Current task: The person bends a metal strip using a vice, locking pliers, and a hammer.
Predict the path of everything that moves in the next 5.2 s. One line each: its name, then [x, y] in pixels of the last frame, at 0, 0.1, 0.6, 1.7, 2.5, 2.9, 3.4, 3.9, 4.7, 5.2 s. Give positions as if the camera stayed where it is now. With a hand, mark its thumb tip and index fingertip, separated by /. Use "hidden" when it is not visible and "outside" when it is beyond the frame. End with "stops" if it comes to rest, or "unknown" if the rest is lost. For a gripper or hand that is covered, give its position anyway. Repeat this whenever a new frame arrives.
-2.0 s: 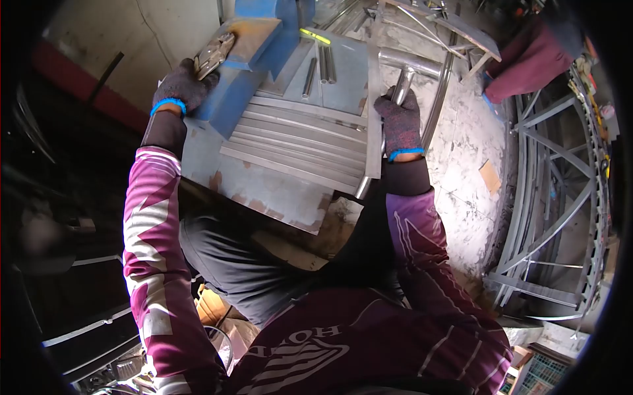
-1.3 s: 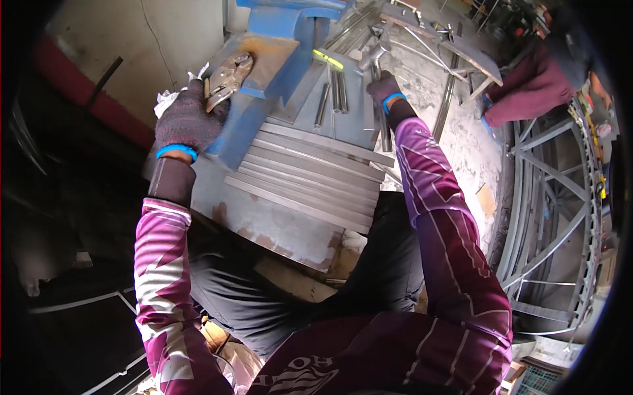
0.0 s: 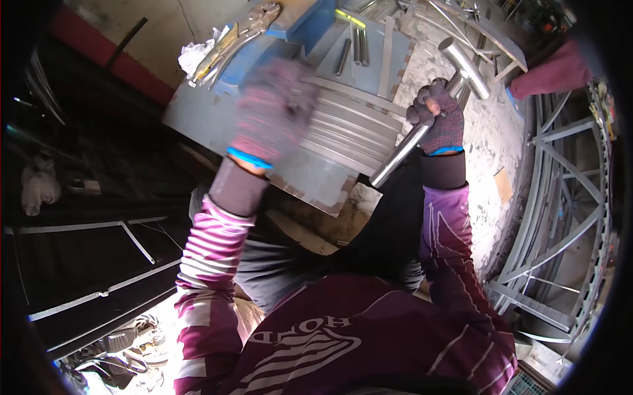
steel T-shaped hammer: [445, 97] [445, 101] [447, 103] [448, 106] [450, 100] [396, 106] [394, 94] [362, 50] [324, 20] [322, 18]
locking pliers: [235, 41] [235, 41] [235, 41] [235, 41] [235, 41] [232, 38] [227, 35] [224, 31] [248, 24] [253, 27]
flat metal strip: [321, 146] [321, 146] [305, 138] [313, 140] [284, 19] [298, 33] [308, 20] [292, 11] outside outside
left hand: [310, 93]/[302, 72] [339, 146]/[343, 121] [330, 159]/[335, 151] [331, 157]/[340, 147] [281, 64]/[284, 53] outside/[248, 1] [263, 2]/[255, 4] [219, 60]/[208, 48] [231, 48]/[230, 37] [230, 53]/[229, 42]
right hand: [438, 88]/[438, 91] [441, 90]/[440, 93] [444, 88]/[444, 92] [448, 91]/[449, 98] [441, 88]/[442, 93] [397, 109]/[376, 105] [369, 108]/[370, 87] [341, 54]/[344, 43] [303, 22]/[311, 13] [299, 20]/[309, 16]

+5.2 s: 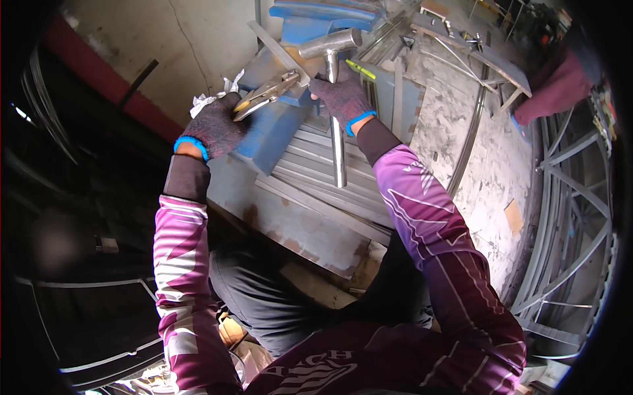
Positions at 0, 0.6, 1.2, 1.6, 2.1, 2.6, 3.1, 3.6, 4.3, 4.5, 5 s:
steel T-shaped hammer: [333, 81] [410, 141] [407, 149] [405, 150] [405, 152] [403, 153] [404, 153] [398, 149] [366, 46] [366, 58] [366, 57]
right hand: [311, 84]/[321, 78] [389, 143]/[392, 133] [388, 157]/[393, 146] [387, 158]/[391, 147] [386, 160]/[390, 151] [385, 160]/[386, 147] [386, 161]/[390, 152] [380, 149]/[381, 148] [313, 15]/[286, 0] [336, 35]/[310, 20] [321, 30]/[333, 37]

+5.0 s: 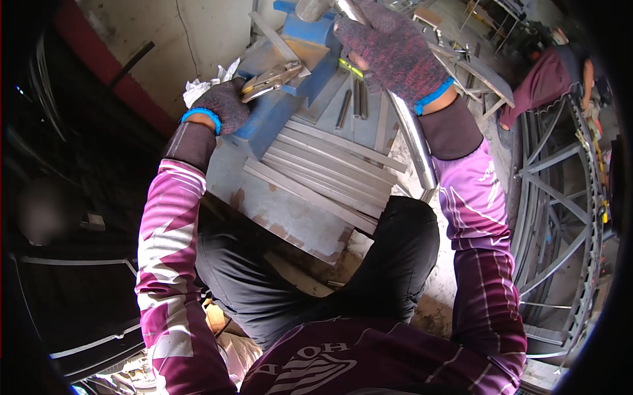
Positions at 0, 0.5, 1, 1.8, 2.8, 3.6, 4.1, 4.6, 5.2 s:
steel T-shaped hammer: [372, 54] [362, 52] [347, 64] [341, 67] [332, 72] [322, 76] [343, 103] [390, 129] [390, 130]
locking pliers: [269, 81] [269, 80] [270, 80] [271, 82] [266, 73] [252, 62] [266, 81] stops
flat metal strip: [280, 43] [279, 44] [277, 42] [274, 40] [278, 40] [275, 41] [294, 59] stops
left hand: [243, 104]/[243, 93] [244, 103]/[242, 94] [242, 105]/[243, 95] [241, 108]/[242, 93] [242, 97]/[239, 85] [241, 91]/[234, 78] [246, 104]/[239, 95] [244, 106]/[242, 92] [245, 105]/[241, 90]
right hand: [339, 26]/[343, 34] [335, 42]/[336, 40] [315, 50]/[328, 62] [308, 64]/[323, 65] [306, 62]/[325, 53] [302, 70]/[311, 62] [323, 92]/[332, 91] [370, 120]/[377, 116] [371, 121]/[376, 120]

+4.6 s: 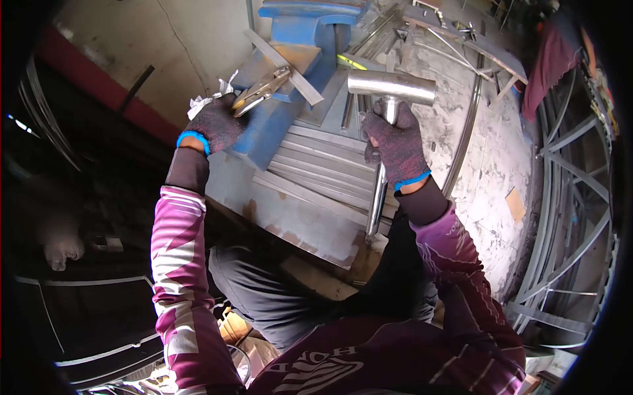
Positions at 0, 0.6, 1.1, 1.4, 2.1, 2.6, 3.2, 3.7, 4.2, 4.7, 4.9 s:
steel T-shaped hammer: [388, 124] [389, 126] [366, 85] [340, 25] [339, 97] [349, 123] [350, 129] [350, 128] [335, 60] [322, 53] [355, 96]
flat metal strip: [285, 67] [284, 68] [282, 66] [278, 66] [278, 66] [293, 86] stops
right hand: [365, 118]/[373, 112] [367, 119]/[372, 117] [336, 75]/[343, 76] [297, 3]/outside [313, 92]/[322, 81] [328, 123]/[333, 105] [329, 127]/[334, 104] [330, 125]/[333, 111] [306, 58]/[312, 45] [299, 58]/[307, 45] [318, 96]/[331, 77]

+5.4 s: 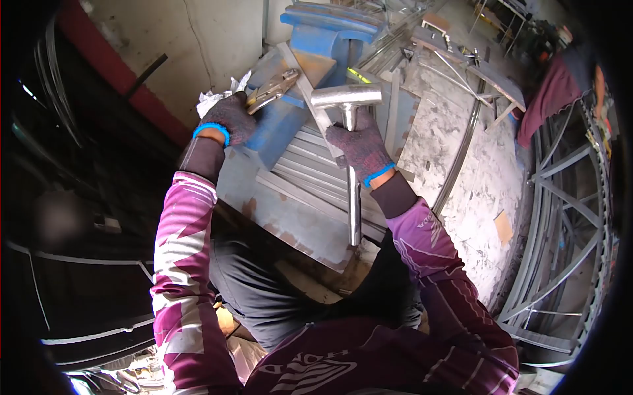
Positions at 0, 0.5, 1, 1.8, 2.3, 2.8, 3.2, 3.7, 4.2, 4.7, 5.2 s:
steel T-shaped hammer: [351, 134] [366, 160] [364, 166] [362, 165] [362, 166] [360, 99] [320, 47] [367, 141] [358, 151] [368, 167] [363, 166]
flat metal strip: [312, 99] [320, 118] [323, 126] [323, 126] [325, 126] [327, 129] [326, 125] [327, 127] [323, 132] [331, 147] [329, 149]
right hand: [328, 133]/[335, 113] [344, 161]/[350, 146] [344, 167]/[345, 144] [345, 168]/[341, 147] [345, 165]/[344, 143] [330, 83]/[339, 82] [291, 41]/[295, 29] [337, 141]/[347, 120] [337, 149]/[343, 134] [349, 168]/[354, 156] [345, 168]/[350, 153]

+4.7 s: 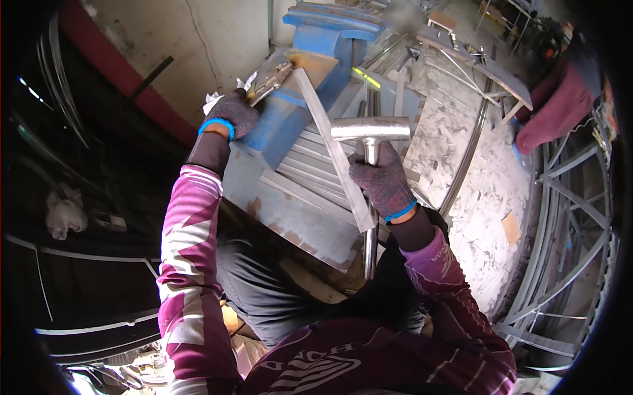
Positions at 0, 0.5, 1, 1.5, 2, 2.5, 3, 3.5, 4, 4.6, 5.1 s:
steel T-shaped hammer: [371, 166] [365, 165] [363, 165] [364, 166] [346, 70] [323, 55] [359, 167] [370, 174] [423, 123] [413, 124] [413, 124]
flat metal strip: [333, 146] [331, 148] [330, 150] [331, 150] [334, 149] [335, 147] [318, 154] [337, 158] [409, 121] [405, 127] [405, 130]
right hand: [352, 167]/[357, 155] [348, 167]/[352, 152] [347, 168]/[349, 150] [347, 166]/[349, 152] [317, 65]/[321, 57] [297, 54]/[310, 45] [332, 165]/[337, 157] [352, 174]/[353, 166] [411, 114]/[417, 110] [400, 117]/[402, 110] [404, 117]/[407, 109]

